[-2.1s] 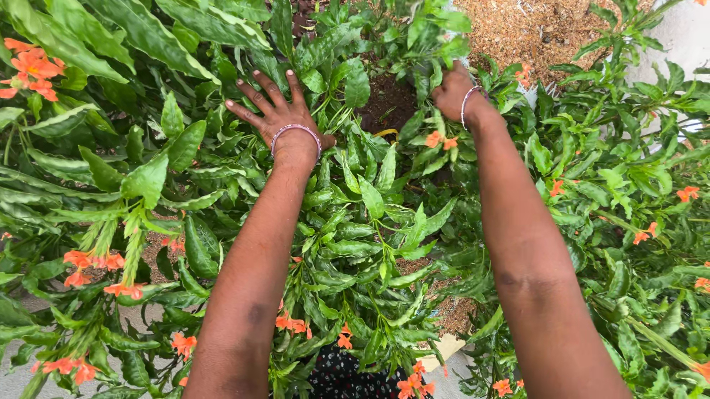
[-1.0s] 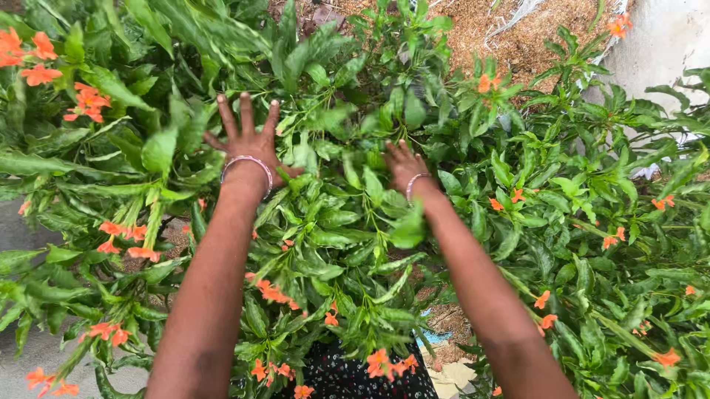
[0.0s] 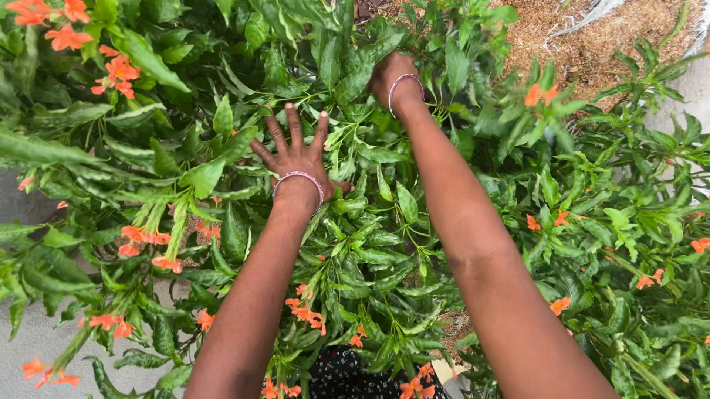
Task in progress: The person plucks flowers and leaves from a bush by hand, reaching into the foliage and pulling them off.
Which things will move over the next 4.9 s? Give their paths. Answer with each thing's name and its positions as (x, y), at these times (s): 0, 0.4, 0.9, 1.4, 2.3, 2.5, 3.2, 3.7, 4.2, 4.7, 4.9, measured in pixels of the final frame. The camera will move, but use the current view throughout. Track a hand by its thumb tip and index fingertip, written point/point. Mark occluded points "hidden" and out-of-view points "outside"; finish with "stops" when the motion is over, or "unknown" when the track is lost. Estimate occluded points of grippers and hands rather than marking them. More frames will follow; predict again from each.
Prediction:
left hand: (347, 190)/(324, 111) (349, 190)/(322, 112) (362, 207)/(318, 119) (352, 221)/(324, 142) (347, 216)/(319, 150) (347, 214)/(319, 149) (347, 235)/(323, 169) (372, 265)/(369, 208) (357, 191)/(325, 139) (365, 194)/(360, 178) (363, 254)/(362, 242)
right hand: (369, 81)/(376, 76) (414, 63)/(418, 61) (367, 155)/(365, 111) (440, 150)/(439, 143) (383, 130)/(391, 118) (390, 131)/(398, 122) (618, 191)/(601, 169) (455, 199)/(490, 150) (462, 218)/(484, 191) (491, 223)/(500, 208) (420, 253)/(417, 231)

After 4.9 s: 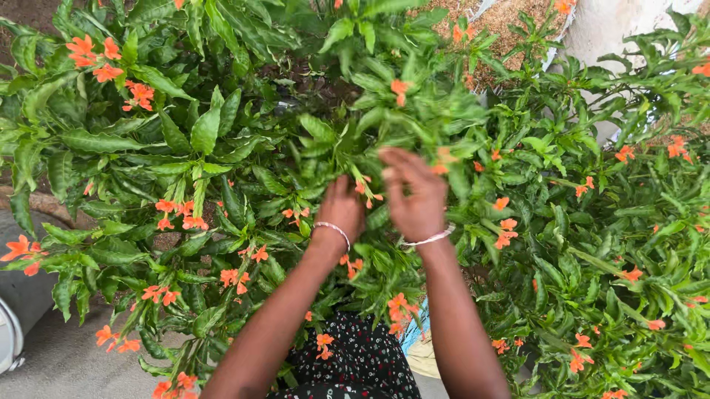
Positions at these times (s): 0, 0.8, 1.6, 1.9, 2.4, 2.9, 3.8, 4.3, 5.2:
left hand: (356, 209)/(354, 199) (340, 145)/(339, 135) (336, 148)/(333, 142) (325, 176)/(329, 170) (323, 193)/(330, 186) (306, 155)/(309, 141) (323, 134)/(327, 132) (353, 210)/(301, 172) (341, 197)/(310, 192)
right hand: (391, 171)/(385, 155) (356, 236)/(352, 233) (357, 237)/(350, 225) (354, 238)/(352, 232) (355, 241)/(351, 235) (354, 240)/(347, 230) (354, 246)/(349, 240) (374, 230)/(371, 206) (378, 205)/(389, 185)

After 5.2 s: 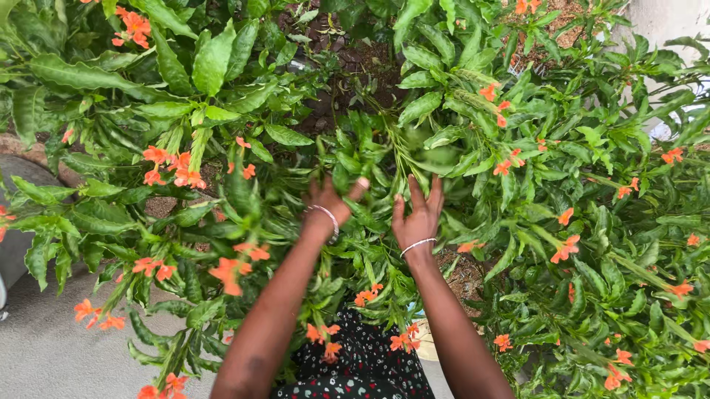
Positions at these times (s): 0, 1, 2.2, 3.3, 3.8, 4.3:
left hand: (359, 181)/(325, 171) (360, 207)/(330, 182) (311, 180)/(315, 166) (352, 173)/(337, 142) (350, 162)/(351, 154) (352, 159)/(347, 151)
right hand: (399, 194)/(414, 174) (354, 109)/(367, 101) (339, 136)/(335, 133) (358, 149)/(364, 149) (374, 162)/(370, 151) (377, 166)/(376, 156)

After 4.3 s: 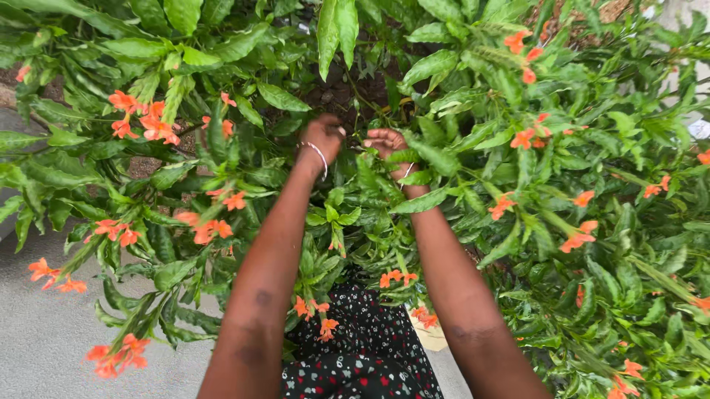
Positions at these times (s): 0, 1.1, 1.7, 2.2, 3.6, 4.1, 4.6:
left hand: (342, 133)/(338, 124) (300, 234)/(296, 206) outside unknown
right hand: (369, 143)/(369, 133) (390, 240)/(385, 219) (492, 373)/(480, 337) (665, 381)/(640, 347) (613, 206)/(597, 191) (525, 98)/(520, 75) (509, 128)/(505, 108)

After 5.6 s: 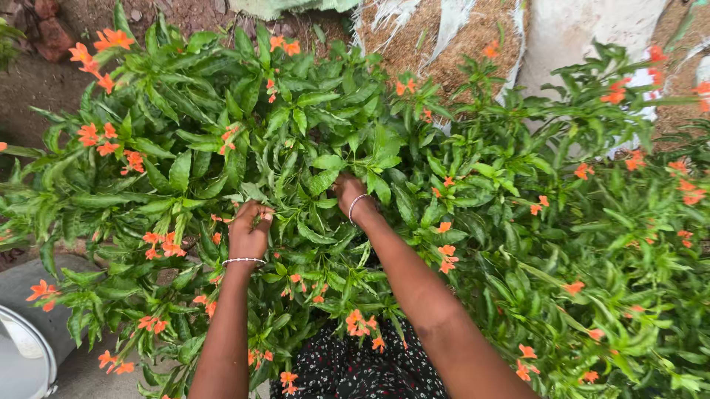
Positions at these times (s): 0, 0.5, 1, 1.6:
leafy sprig with orange flowers: (253, 194) (251, 197) (251, 201) (322, 169)
left hand: (269, 216)/(268, 212) (264, 218)/(264, 214) (267, 221)/(265, 217) (351, 230)/(350, 227)
right hand: (338, 187)/(336, 183) (330, 182)/(332, 180) (344, 190)/(341, 185) (351, 229)/(354, 214)

